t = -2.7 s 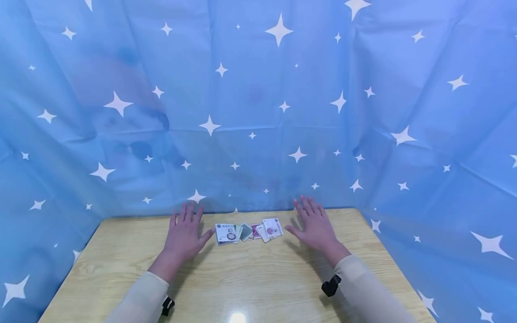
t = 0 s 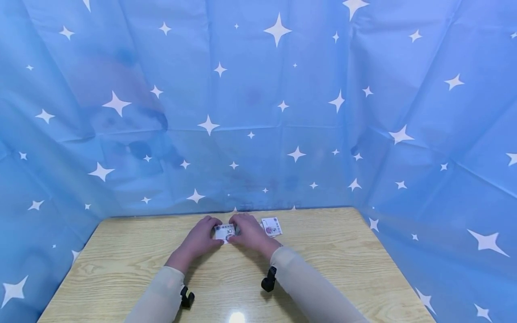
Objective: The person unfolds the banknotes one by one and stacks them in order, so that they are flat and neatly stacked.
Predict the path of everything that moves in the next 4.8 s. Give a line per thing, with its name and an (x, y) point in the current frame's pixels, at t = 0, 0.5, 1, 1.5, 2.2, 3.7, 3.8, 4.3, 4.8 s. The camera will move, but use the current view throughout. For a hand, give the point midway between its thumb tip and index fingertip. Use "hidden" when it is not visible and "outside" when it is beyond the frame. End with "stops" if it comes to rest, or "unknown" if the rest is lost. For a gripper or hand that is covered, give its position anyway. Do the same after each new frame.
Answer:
blue 10 banknote: (225, 233) (224, 236) (236, 245) (249, 252) (252, 256) (259, 259) stops
left hand: (229, 233) (230, 231) (242, 239) (252, 243) (256, 245) (258, 248) (258, 248) (254, 248) (253, 248)
right hand: (234, 231) (236, 229) (248, 236) (261, 243) (265, 246) (266, 252) (267, 251) stops

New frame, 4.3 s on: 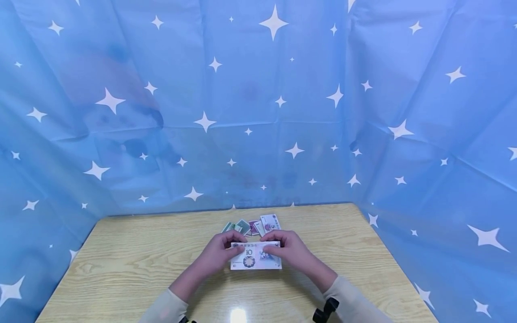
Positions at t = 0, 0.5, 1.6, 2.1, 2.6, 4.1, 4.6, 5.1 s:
left hand: (252, 246) (251, 246) (249, 254) (246, 254) (244, 255) (271, 220) (274, 222) (274, 224)
right hand: (268, 245) (267, 246) (265, 253) (264, 254) (265, 254) (280, 217) (278, 223) (277, 226)

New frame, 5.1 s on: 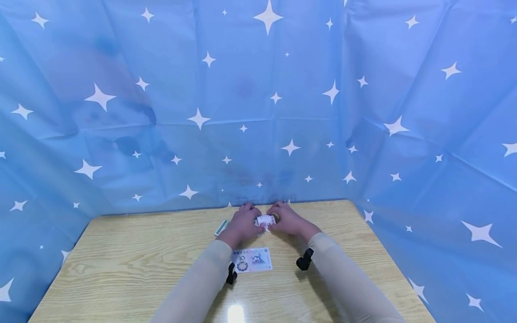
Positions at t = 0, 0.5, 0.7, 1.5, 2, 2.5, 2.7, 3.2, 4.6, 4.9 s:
purple 5 banknote: (265, 221) (266, 219) (266, 220) (266, 222) (258, 221) (256, 227) (255, 233) (251, 238) stops
left hand: (270, 221) (270, 220) (271, 219) (271, 215) (261, 214) (259, 222) (259, 224) (256, 229) stops
right hand: (273, 223) (274, 221) (276, 218) (275, 217) (271, 219) (268, 223) (266, 226) (261, 230) (262, 233) (263, 235)

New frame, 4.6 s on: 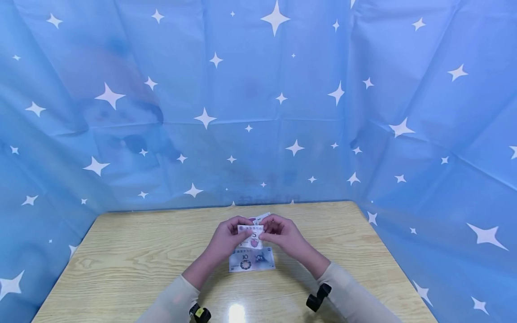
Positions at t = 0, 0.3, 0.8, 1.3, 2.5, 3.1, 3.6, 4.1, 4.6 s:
purple 5 banknote: (251, 237) (253, 235) (254, 234) (256, 238) (256, 244) (252, 247) (252, 255) stops
left hand: (259, 228) (259, 228) (258, 230) (258, 231) (258, 234) (251, 240) (251, 247) (249, 251) (248, 253)
right hand: (266, 232) (267, 234) (267, 234) (267, 234) (264, 236) (265, 238) (266, 245) (264, 248) (264, 250)

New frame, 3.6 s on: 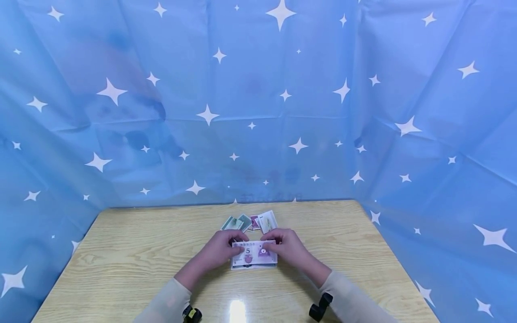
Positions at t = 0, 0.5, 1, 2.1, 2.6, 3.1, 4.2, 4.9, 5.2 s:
left hand: (253, 246) (251, 249) (250, 251) (250, 251) (250, 251) (249, 246) (239, 222) stops
right hand: (268, 244) (266, 247) (266, 248) (267, 249) (267, 249) (267, 246) (244, 226) (243, 227) (243, 222)

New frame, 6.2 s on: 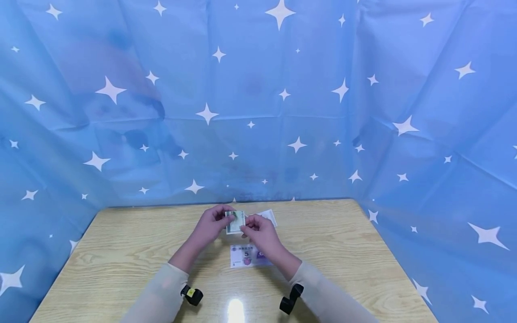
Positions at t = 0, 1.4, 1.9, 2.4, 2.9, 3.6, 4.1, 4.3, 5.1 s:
green banknote: (235, 223) (245, 230) (244, 229) (244, 229) (247, 228) (246, 230) (246, 234) (246, 235) (250, 241)
left hand: (241, 216) (251, 224) (249, 222) (249, 222) (250, 223) (246, 225) (245, 227) (245, 227) (250, 235)
right hand: (248, 226) (256, 223) (257, 227) (257, 227) (260, 224) (265, 226) (269, 229) (269, 229) (267, 234)

